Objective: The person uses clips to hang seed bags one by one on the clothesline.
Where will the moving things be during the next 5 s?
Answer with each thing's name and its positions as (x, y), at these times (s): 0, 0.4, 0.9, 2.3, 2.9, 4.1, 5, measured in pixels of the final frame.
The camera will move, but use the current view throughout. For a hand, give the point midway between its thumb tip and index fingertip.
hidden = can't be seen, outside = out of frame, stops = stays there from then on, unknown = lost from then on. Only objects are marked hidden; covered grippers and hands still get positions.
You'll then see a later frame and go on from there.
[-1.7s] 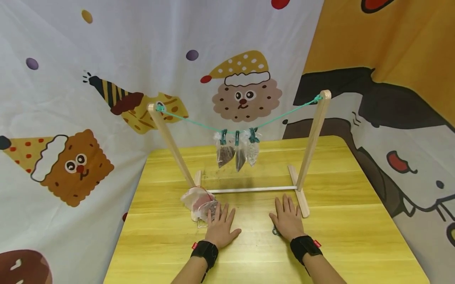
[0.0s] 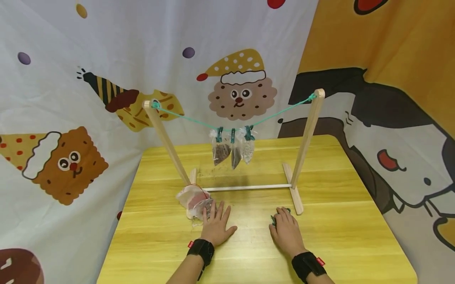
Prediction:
green plastic clip: (274, 220) (273, 221) hidden (254, 210) (249, 208) (245, 208) (245, 213)
right hand: (275, 224) (276, 225) (275, 222) (260, 202) (258, 205) (255, 214) (255, 218)

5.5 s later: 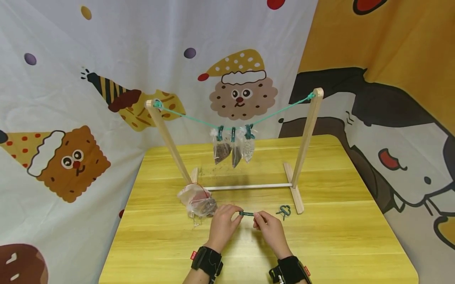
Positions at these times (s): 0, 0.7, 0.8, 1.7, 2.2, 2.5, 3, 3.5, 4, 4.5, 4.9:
green plastic clip: (247, 214) (254, 216) (254, 216) (262, 215) (262, 216) (263, 216) (261, 214) (266, 207) (275, 193) (293, 180) (300, 161)
mesh bag of brown seeds: (204, 207) (204, 207) (204, 207) (211, 208) (210, 212) (207, 215) (205, 215) (212, 218) (225, 204) (268, 179) (274, 145)
left hand: (245, 215) (225, 204) (224, 203) (213, 204) (208, 212) (202, 219) (201, 218) (212, 210) (223, 195) (247, 171) (261, 140)
right hand: (257, 219) (264, 221) (265, 221) (271, 221) (272, 220) (272, 221) (271, 220) (277, 213) (286, 200) (306, 187) (314, 167)

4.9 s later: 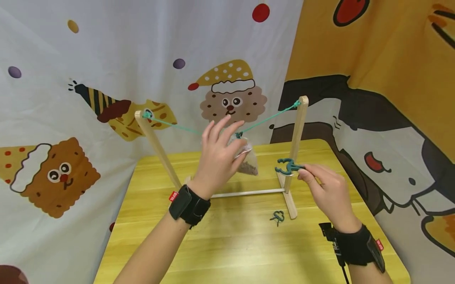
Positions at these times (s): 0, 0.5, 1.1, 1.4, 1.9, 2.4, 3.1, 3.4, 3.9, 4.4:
green plastic clip: (289, 167) (289, 142) (275, 138) (273, 137) (266, 138) (262, 133) (259, 136) stops
mesh bag of brown seeds: (248, 162) (251, 153) (252, 160) (255, 158) stops
left hand: (249, 149) (255, 135) (257, 144) (258, 144) (258, 138) (256, 133) (258, 136) stops
right hand: (302, 173) (302, 147) (287, 140) (284, 139) (277, 139) (274, 136) (270, 138) (269, 139) (269, 144) (267, 143)

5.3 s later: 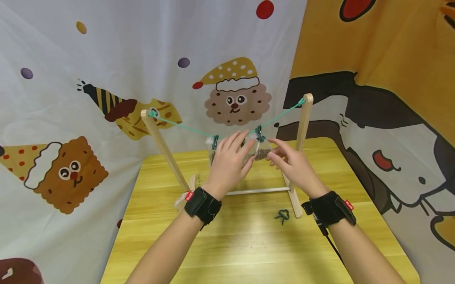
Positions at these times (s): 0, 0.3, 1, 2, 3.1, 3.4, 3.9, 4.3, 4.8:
green plastic clip: (283, 215) (283, 215) hidden hidden hidden hidden (283, 220) (283, 221) (265, 213)
left hand: (257, 149) (254, 155) (243, 197) (232, 217) (235, 223) (240, 211) (249, 213) (263, 223) (266, 219)
right hand: (272, 147) (273, 160) (266, 199) (267, 209) (274, 211) (282, 214) (286, 220) (284, 219) (267, 207)

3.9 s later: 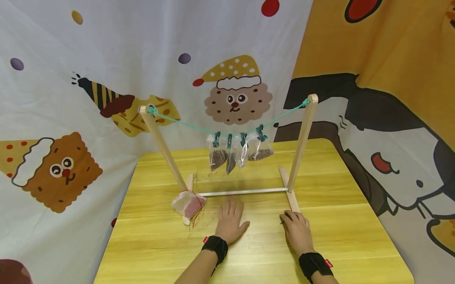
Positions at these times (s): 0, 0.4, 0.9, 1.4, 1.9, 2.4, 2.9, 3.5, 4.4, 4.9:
green plastic clip: (282, 221) (281, 222) (265, 214) (253, 217) (244, 217) (246, 216) (245, 219) (243, 222) (244, 223) (248, 220)
left hand: (248, 214) (261, 224) (266, 220) (257, 218) (248, 219) (246, 220) (246, 221) (244, 224) (244, 225) (243, 218)
right hand: (285, 221) (283, 220) (267, 207) (254, 210) (248, 210) (253, 210) (252, 215) (253, 226) (255, 227) (260, 224)

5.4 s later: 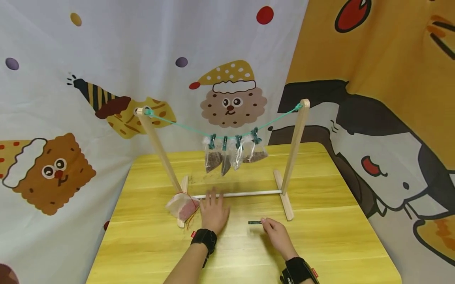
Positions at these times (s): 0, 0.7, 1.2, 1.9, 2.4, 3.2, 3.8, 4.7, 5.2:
green plastic clip: (255, 222) (257, 227) (254, 228) (255, 229) (252, 229) (253, 229) (253, 230) (256, 223) (253, 206)
mesh bag of pink seeds: (183, 207) (178, 209) (171, 213) (174, 213) (176, 215) (188, 216) (187, 217) (187, 226) (180, 218)
left hand: (228, 201) (214, 200) (197, 203) (193, 208) (194, 211) (182, 206) (178, 210) (177, 225) (177, 207)
right hand: (268, 227) (269, 231) (267, 232) (266, 234) (264, 234) (265, 234) (265, 236) (268, 229) (267, 212)

